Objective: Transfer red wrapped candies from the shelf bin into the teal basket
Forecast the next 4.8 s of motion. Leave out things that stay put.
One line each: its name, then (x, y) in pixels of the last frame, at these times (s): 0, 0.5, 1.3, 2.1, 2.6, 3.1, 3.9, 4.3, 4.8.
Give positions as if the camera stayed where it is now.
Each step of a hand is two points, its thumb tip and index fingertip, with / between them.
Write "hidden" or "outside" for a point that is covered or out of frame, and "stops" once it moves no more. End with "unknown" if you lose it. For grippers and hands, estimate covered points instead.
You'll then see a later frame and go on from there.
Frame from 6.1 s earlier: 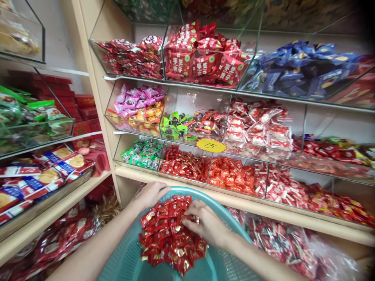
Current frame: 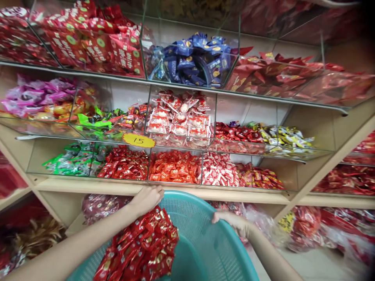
teal plastic basket: (167, 242) (172, 231) (175, 227) (175, 230) (175, 232) (167, 234) (170, 240) (168, 242) (168, 244)
red wrapped candy: hidden hidden hidden hidden hidden hidden (186, 174) (167, 211) (169, 228)
left hand: (162, 195)/(162, 196) (161, 198)/(170, 192) (159, 196)/(168, 191) unknown
right hand: (214, 221)/(207, 220) (212, 215)/(208, 216) (192, 174)/(195, 177) (196, 175)/(194, 178) (186, 175)/(193, 178) (187, 176)/(193, 179) (188, 177)/(191, 178) (173, 216)/(174, 213) (181, 205)/(182, 203)

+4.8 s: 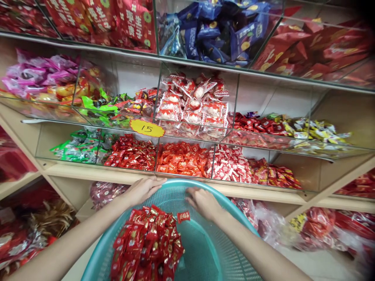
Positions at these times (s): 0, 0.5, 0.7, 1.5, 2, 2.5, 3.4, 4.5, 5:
teal plastic basket: (175, 236) (179, 234) (176, 231) (165, 232) (164, 228) (170, 230) (176, 240) (171, 233) (174, 240)
red wrapped candy: hidden hidden hidden hidden hidden hidden (195, 172) (176, 226) (176, 226)
left hand: (161, 187)/(168, 181) (162, 187)/(168, 181) (162, 187)/(168, 181) (157, 189)/(163, 183) (158, 186)/(147, 197) (167, 183)/(153, 187) stops
right hand: (188, 198)/(189, 196) (210, 187)/(214, 193) (205, 189)/(211, 192) (202, 195)/(208, 200) (201, 194)/(207, 199) unknown

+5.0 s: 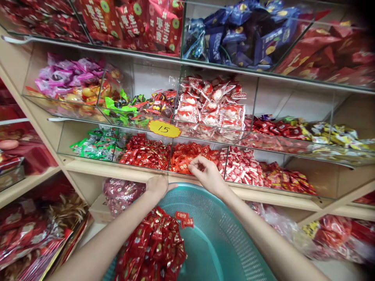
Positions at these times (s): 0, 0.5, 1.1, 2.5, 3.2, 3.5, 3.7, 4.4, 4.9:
teal plastic basket: (187, 238) (186, 239) (189, 232) (183, 239) (184, 229) (185, 230) (188, 231) (181, 224) (184, 238)
red wrapped candy: (192, 166) (189, 208) (183, 209) hidden hidden hidden hidden hidden hidden
red wrapped candy: hidden hidden hidden hidden hidden hidden hidden (192, 161) (188, 183)
left hand: (178, 183)/(164, 183) (178, 182)/(164, 183) (178, 184)/(164, 185) (177, 184)/(164, 192) stops
right hand: (190, 166)/(191, 169) (190, 203)/(187, 206) (197, 167)/(194, 168) (188, 219)/(182, 220) (178, 209)/(180, 211) (198, 170)/(194, 166) (196, 165)/(191, 159) (195, 165)/(190, 158) (189, 180)/(189, 178)

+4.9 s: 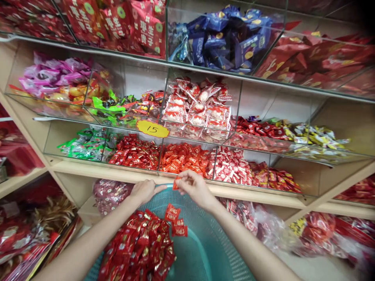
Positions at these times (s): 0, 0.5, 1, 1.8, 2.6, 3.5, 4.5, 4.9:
teal plastic basket: (173, 238) (170, 237) (170, 229) (166, 226) (168, 228) (170, 233) (174, 229) (175, 227)
red wrapped candy: (176, 183) (176, 210) (171, 200) (168, 193) (171, 196) (168, 211) (167, 218) (167, 218)
left hand: (167, 186)/(154, 193) (165, 186)/(154, 191) (163, 185)/(164, 188) (167, 194)/(163, 198) (168, 197)/(164, 200) (170, 191)/(161, 199) unknown
right hand: (177, 180)/(178, 178) (171, 202)/(178, 208) (172, 193)/(172, 198) (173, 192)/(174, 197) (176, 197)/(179, 200) (172, 213)/(178, 221) (177, 186)/(174, 183) (193, 161)/(194, 156)

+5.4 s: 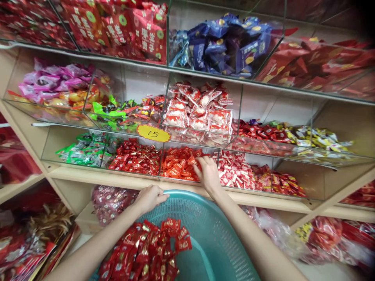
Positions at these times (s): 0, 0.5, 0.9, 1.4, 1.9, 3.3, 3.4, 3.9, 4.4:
teal plastic basket: (176, 240) (172, 248) (170, 239) (170, 237) (170, 236) (173, 251) (173, 250) (170, 245) (176, 244)
red wrapped candy: (197, 165) (183, 227) (179, 233) stops
red wrapped candy: hidden hidden hidden hidden hidden (188, 162) (181, 182) (174, 219) (176, 222)
left hand: (169, 196)/(158, 206) (170, 196)/(157, 205) (166, 194)/(158, 205) (166, 195)/(166, 191) (174, 195)/(172, 186) (176, 199)/(171, 185) stops
right hand: (194, 166)/(194, 161) (187, 239)/(187, 234) (177, 208)/(186, 214) (183, 199)/(196, 209) (182, 198)/(191, 209) (189, 166)/(188, 163) (184, 182)/(182, 180) (177, 220)/(173, 220) (203, 171)/(201, 173)

